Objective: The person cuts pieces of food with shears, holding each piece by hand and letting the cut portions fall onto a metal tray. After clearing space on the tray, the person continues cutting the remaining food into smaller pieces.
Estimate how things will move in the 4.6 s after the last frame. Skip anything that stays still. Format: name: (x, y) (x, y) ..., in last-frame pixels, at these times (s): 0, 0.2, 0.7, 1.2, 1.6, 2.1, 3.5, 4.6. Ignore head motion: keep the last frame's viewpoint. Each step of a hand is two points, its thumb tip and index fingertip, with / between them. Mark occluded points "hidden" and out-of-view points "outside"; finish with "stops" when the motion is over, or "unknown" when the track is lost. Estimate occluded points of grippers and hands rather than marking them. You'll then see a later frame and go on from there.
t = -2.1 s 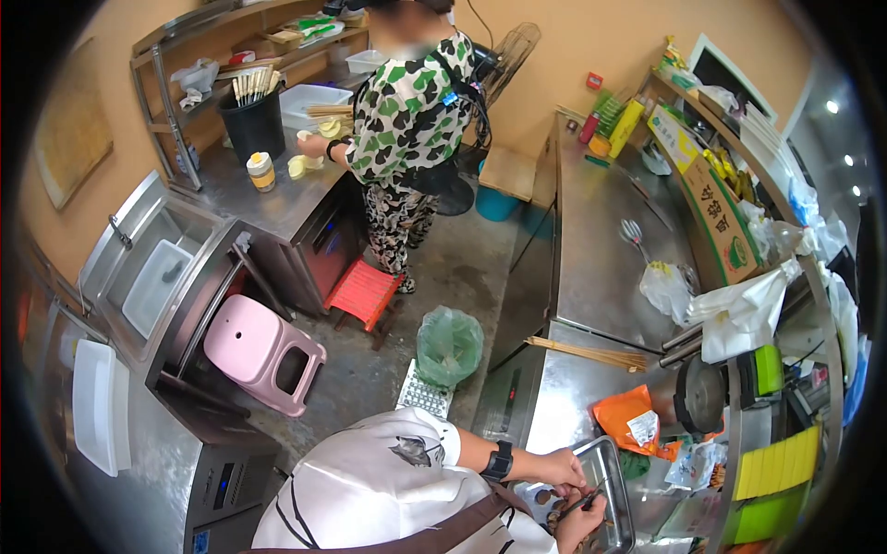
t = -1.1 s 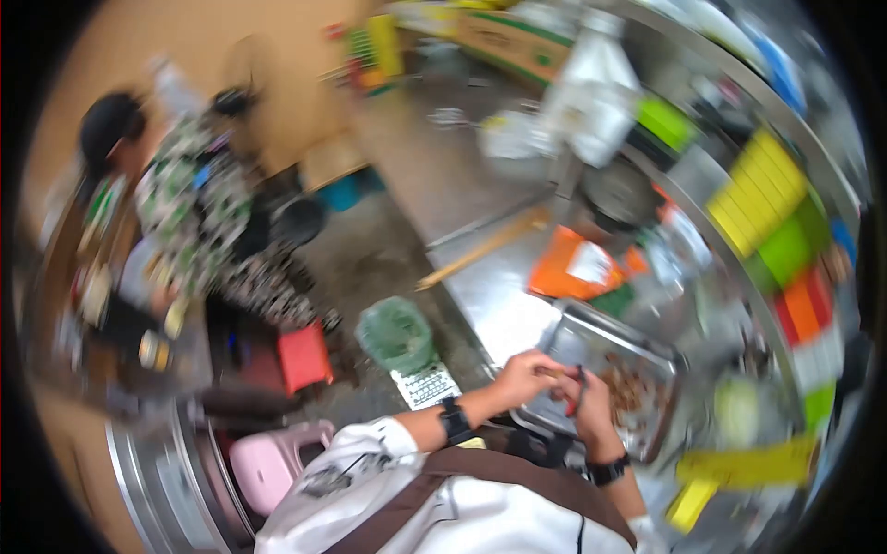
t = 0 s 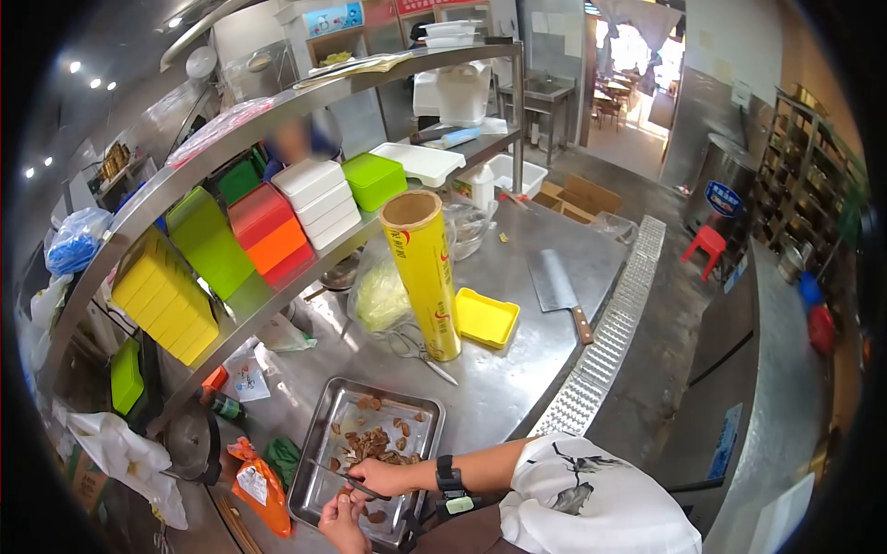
black and red kitchen shears: (352, 482) (361, 478) (362, 477) (364, 481) (363, 481) (350, 473) (367, 456) (383, 458)
brown food piece: (345, 492) (350, 486) (349, 480) (355, 486) (351, 482) (347, 482) (355, 474) (350, 479)
left hand: (342, 497)/(345, 494) (349, 490)/(352, 487) (344, 485)/(342, 476) (352, 490)/(349, 482) (348, 486)/(341, 478) (345, 486)/(344, 476) (355, 483)/(349, 474) (349, 485)/(339, 471)
right hand: (350, 496)/(352, 491) (352, 491)/(358, 487) (354, 486)/(352, 482) (360, 496)/(359, 492) (368, 497)/(358, 492) (347, 490)/(353, 487) (369, 476)/(372, 475) (379, 465)/(381, 477)

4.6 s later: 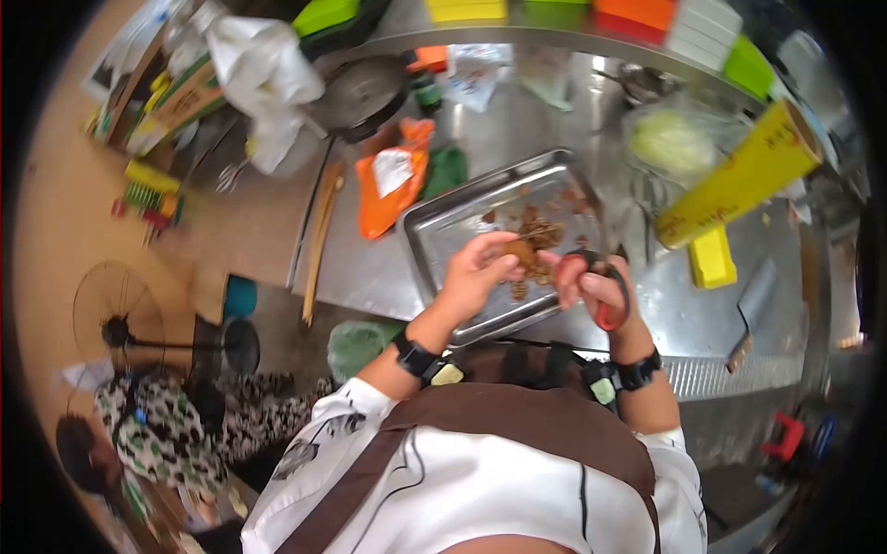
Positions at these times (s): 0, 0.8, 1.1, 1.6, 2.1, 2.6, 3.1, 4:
black and red kitchen shears: (596, 277) (566, 296) (559, 304) (565, 293) (576, 257) (567, 257) (565, 247) (548, 285)
brown food piece: (518, 253) (525, 266) (504, 278) (512, 275) (527, 261) (541, 252) (531, 259) (517, 247)
left hand: (512, 259)/(515, 237) (525, 281)/(527, 257) (509, 283)/(514, 265) (524, 282)/(532, 269) (528, 266)/(528, 253) (536, 261)/(539, 253) (534, 270)/(539, 250) (504, 247)/(507, 238)
right hand: (587, 280)/(568, 290) (540, 318)/(543, 310) (535, 314)/(535, 311) (550, 313)/(550, 317) (561, 267)/(550, 274) (543, 264)/(544, 254) (539, 258)/(539, 249) (528, 304)/(557, 302)

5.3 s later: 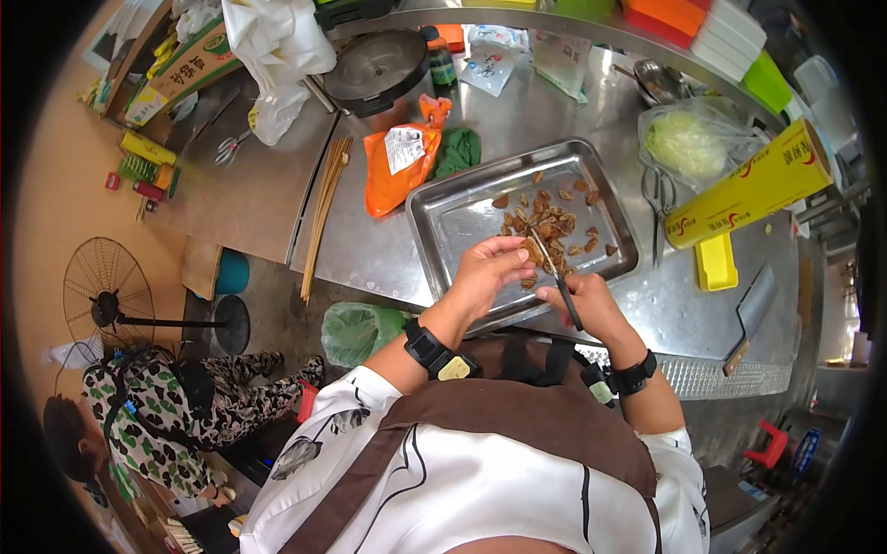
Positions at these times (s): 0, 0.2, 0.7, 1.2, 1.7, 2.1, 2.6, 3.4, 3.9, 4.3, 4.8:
black and red kitchen shears: (557, 277) (558, 284) (553, 282) (554, 282) (566, 271) (588, 277) (585, 271) (589, 240) (592, 241) (587, 242) (555, 270)
brown food piece: hidden hidden hidden (488, 240) (494, 241) (497, 241) (509, 238) (551, 241) (557, 246) (537, 234) (534, 235)
left hand: (523, 252)/(525, 241) (518, 246)/(517, 237) (523, 249)/(521, 243) (527, 259)/(527, 255) (521, 242)/(522, 233) (492, 254)/(489, 236) (516, 242)/(511, 234) (553, 249)/(554, 247) (552, 256)/(555, 252) (536, 239)/(539, 234) (528, 235)/(528, 237)
right hand: (542, 292)/(561, 310) (539, 300)/(564, 308) (532, 296)/(562, 307) (535, 297)/(570, 310) (549, 280)/(568, 303) (571, 281)/(581, 302) (565, 284)/(573, 287) (562, 240)/(561, 242) (569, 237)/(559, 251) (565, 239)/(560, 251) (537, 282)/(564, 291)

